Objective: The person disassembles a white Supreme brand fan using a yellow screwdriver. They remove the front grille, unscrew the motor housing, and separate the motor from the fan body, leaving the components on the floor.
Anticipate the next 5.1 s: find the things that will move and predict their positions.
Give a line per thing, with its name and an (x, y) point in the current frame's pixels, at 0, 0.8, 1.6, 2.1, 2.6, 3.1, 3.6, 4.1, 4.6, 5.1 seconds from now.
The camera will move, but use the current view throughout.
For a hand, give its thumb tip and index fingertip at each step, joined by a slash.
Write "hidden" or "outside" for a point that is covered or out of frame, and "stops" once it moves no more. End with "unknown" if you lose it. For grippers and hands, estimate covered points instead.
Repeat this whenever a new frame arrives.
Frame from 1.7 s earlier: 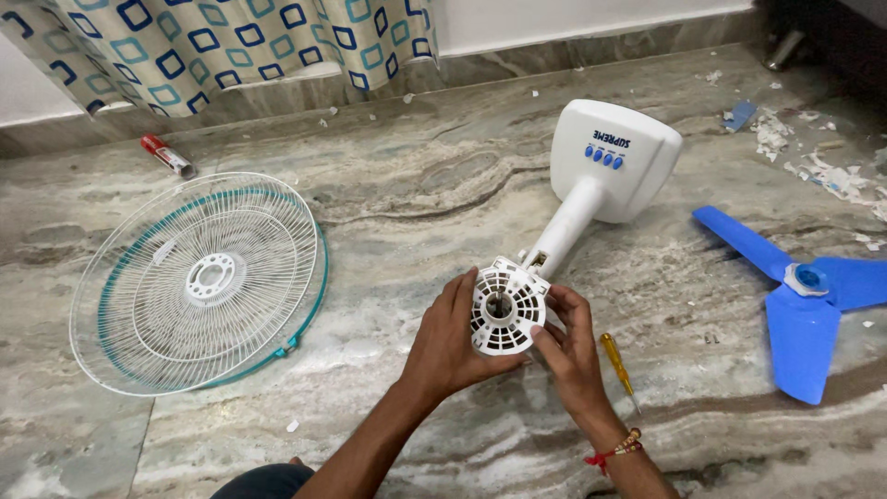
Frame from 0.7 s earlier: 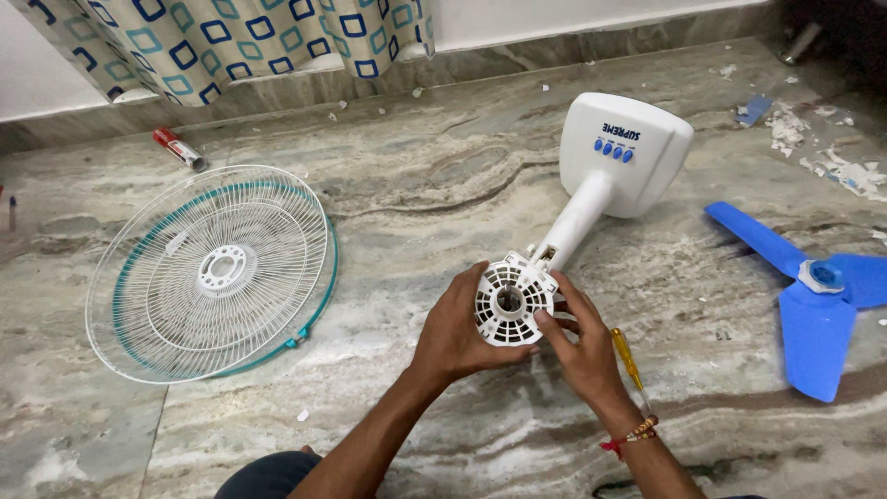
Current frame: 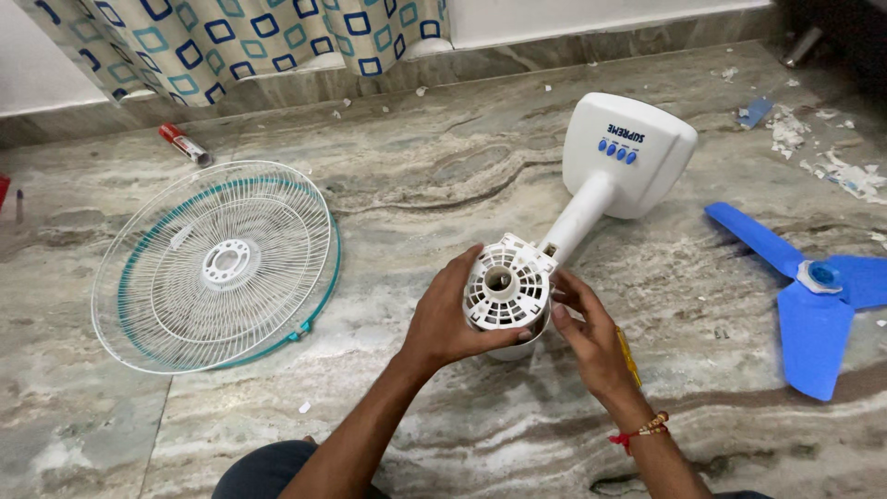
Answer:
round white vented motor cover: (504, 287) (509, 279) (488, 242) (528, 256) (615, 226) (583, 233) (523, 254) (439, 210) (327, 200) (241, 252)
left hand: (525, 338)/(477, 245) (526, 344)/(476, 233) (421, 234)/(503, 257) (464, 232)/(505, 283) (480, 255)/(450, 203) (516, 299)/(458, 201) (529, 326)/(478, 209) (462, 266)/(374, 187) (360, 233)/(279, 194) (277, 277)/(190, 244)
right hand: (556, 308)/(558, 274) (555, 319)/(579, 268) (573, 268)/(588, 226) (562, 267)/(569, 243) (633, 253)/(620, 248) (618, 256)/(614, 236) (557, 279)/(565, 246) (607, 264)/(592, 250) (621, 282)/(603, 276) (624, 295)/(611, 291)

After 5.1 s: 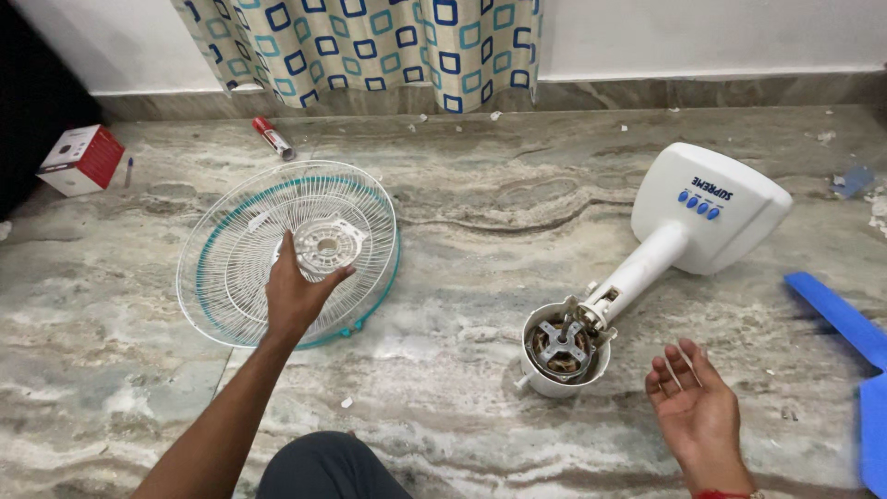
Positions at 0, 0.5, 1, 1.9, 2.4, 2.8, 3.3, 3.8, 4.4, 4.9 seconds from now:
round white vented motor cover: (327, 245) (338, 273) (337, 272) (352, 280) stops
left hand: (354, 273)/(284, 231) (358, 300)/(304, 262) (358, 300)/(301, 259) (380, 271)/(314, 228) (478, 266)/(409, 227) (506, 279)/(486, 265) (534, 309)/(531, 323) (539, 305)/(536, 336) (529, 297)/(532, 307) (535, 292)/(537, 298)
right hand: (701, 353)/(685, 347) (693, 357)/(677, 351) (696, 361)/(680, 355) (702, 359)/(685, 353) (748, 356)/(697, 347) (725, 349)/(688, 344) (630, 344)/(626, 326) (606, 352)/(622, 325) (604, 354)/(593, 339) (583, 346)/(579, 324)

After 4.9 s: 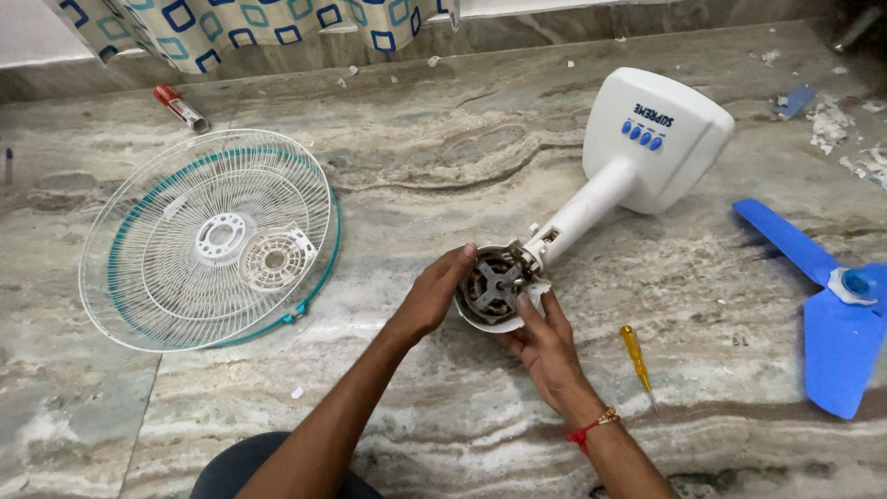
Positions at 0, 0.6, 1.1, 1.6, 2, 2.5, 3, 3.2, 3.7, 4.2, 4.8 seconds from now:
white Supreme fan body: (593, 200) (597, 198) (587, 198) (584, 190) (623, 227) (626, 233) (628, 236) (630, 234) (628, 233) (632, 224) (614, 220)
left hand: (468, 249)/(478, 254) (498, 330)/(486, 242) (496, 337)/(486, 237) (507, 304)/(465, 224) (495, 317)/(479, 222) (488, 326)/(482, 230) (467, 327)/(440, 200) (456, 328)/(415, 195) (455, 337)/(440, 227) (475, 312)/(452, 235) (467, 318)/(452, 231)
right hand: (523, 299)/(521, 276) (534, 294)/(536, 269) (668, 246)/(648, 242) (622, 255)/(617, 246) (639, 256)/(637, 246) (744, 262)/(880, 233) (739, 264)/(775, 267) (742, 265)/(783, 267) (741, 270)/(778, 272) (738, 274)/(778, 271) (698, 284)/(735, 286)

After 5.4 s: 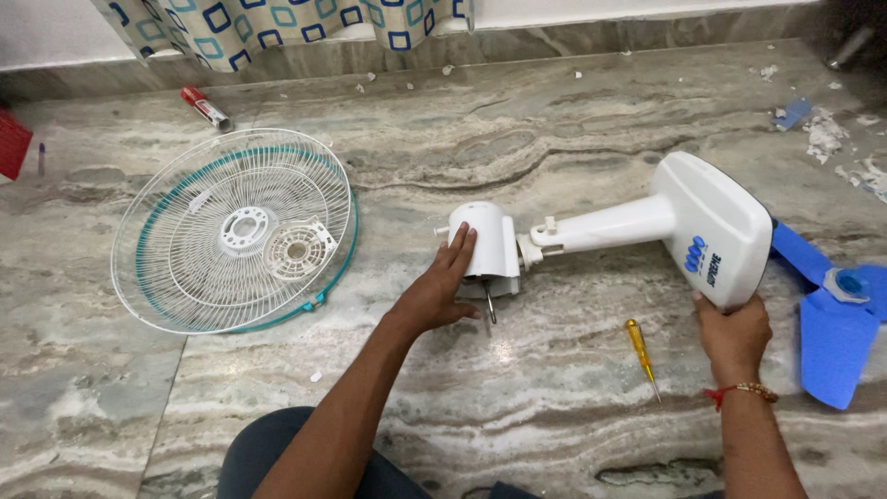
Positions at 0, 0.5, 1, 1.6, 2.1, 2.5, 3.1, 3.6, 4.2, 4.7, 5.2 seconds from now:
white Supreme fan body: (624, 223) (623, 225) (615, 210) (616, 210) (617, 210) (617, 210) (617, 210) (624, 209) (626, 218) (637, 232) (641, 228)
yellow screwdriver: (643, 356) (643, 356) (643, 356) (643, 356) (643, 356) (641, 339) (644, 347) (653, 358) (665, 372) stops
left hand: (479, 323)/(475, 230) (484, 316)/(471, 230) (485, 316)/(471, 231) (487, 298)/(467, 225) (448, 250)/(437, 204) (433, 232)/(409, 198) (446, 221)/(413, 206) (491, 244)/(428, 237) (499, 255)/(469, 248) (509, 264)/(490, 257) (516, 264)/(481, 270)
right hand: (696, 296)/(719, 295) (702, 309)/(752, 295) (715, 300)/(741, 289) (798, 289)/(807, 282) (656, 293)/(658, 280) (625, 344)/(640, 318) (638, 344)/(642, 339) (589, 289)/(604, 280) (551, 283)/(551, 279) (573, 275)/(567, 275) (579, 255)/(570, 253)

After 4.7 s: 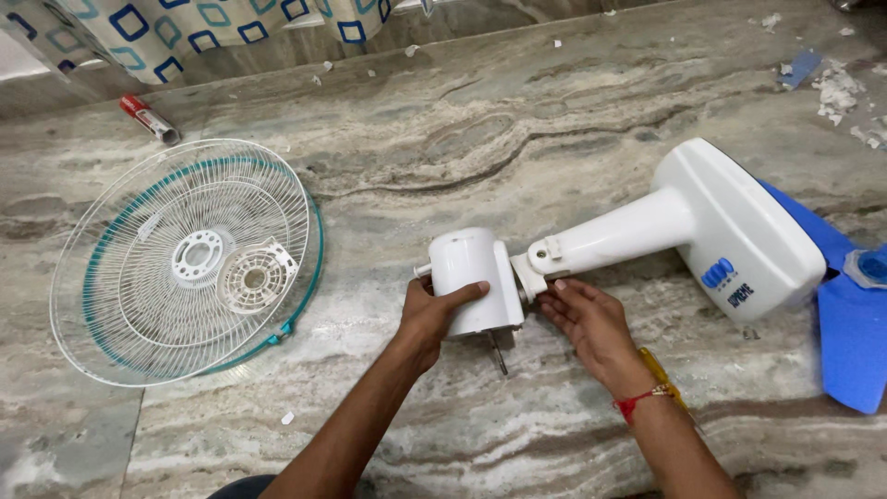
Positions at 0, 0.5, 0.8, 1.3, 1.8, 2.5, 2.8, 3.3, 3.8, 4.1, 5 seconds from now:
white Supreme fan body: (628, 231) (633, 225) (627, 227) (628, 227) (638, 233) (622, 230) (618, 229) (611, 225) (608, 221) stops
left hand: (484, 287)/(465, 274) (493, 285)/(459, 286) (485, 282)/(462, 285) (485, 284)/(467, 291) (491, 286)/(443, 270) (483, 287)/(436, 271) (471, 279)/(417, 275) (469, 283)/(420, 279) (470, 278)/(458, 294) (461, 267)/(447, 294) (469, 268)/(421, 284)
right hand: (560, 286)/(554, 286) (565, 264)/(555, 260) (552, 268)/(548, 258) (539, 279)/(540, 269) (539, 281)/(541, 265) (534, 281)/(542, 273) (531, 282)/(537, 275) (529, 283)/(537, 273) (529, 280)/(539, 267) (531, 280)/(538, 262) (496, 332)/(490, 351)

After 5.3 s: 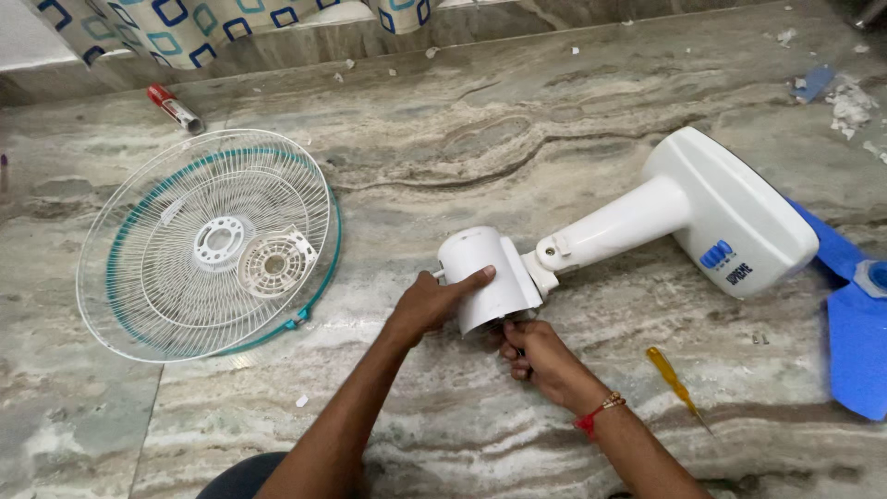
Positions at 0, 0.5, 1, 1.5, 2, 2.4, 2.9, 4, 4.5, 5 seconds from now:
white Supreme fan body: (625, 220) (629, 213) (617, 190) (601, 176) (587, 174) (593, 173) (591, 173) (584, 175) stops
left hand: (485, 277)/(448, 295) (431, 228)/(423, 230) (465, 232)/(456, 261) (442, 226)/(447, 249) (482, 249)/(475, 281) (485, 244)/(484, 265) (479, 247)/(477, 252) (482, 265)/(480, 238) (476, 272)/(487, 242) (475, 274)/(485, 247)
right hand: (507, 321)/(504, 337) (515, 324)/(513, 347) (539, 328)/(537, 334) (555, 327)/(563, 318) (556, 338)/(560, 324) (561, 330)/(561, 320) (551, 326)/(560, 318) (553, 325)/(566, 325) stops

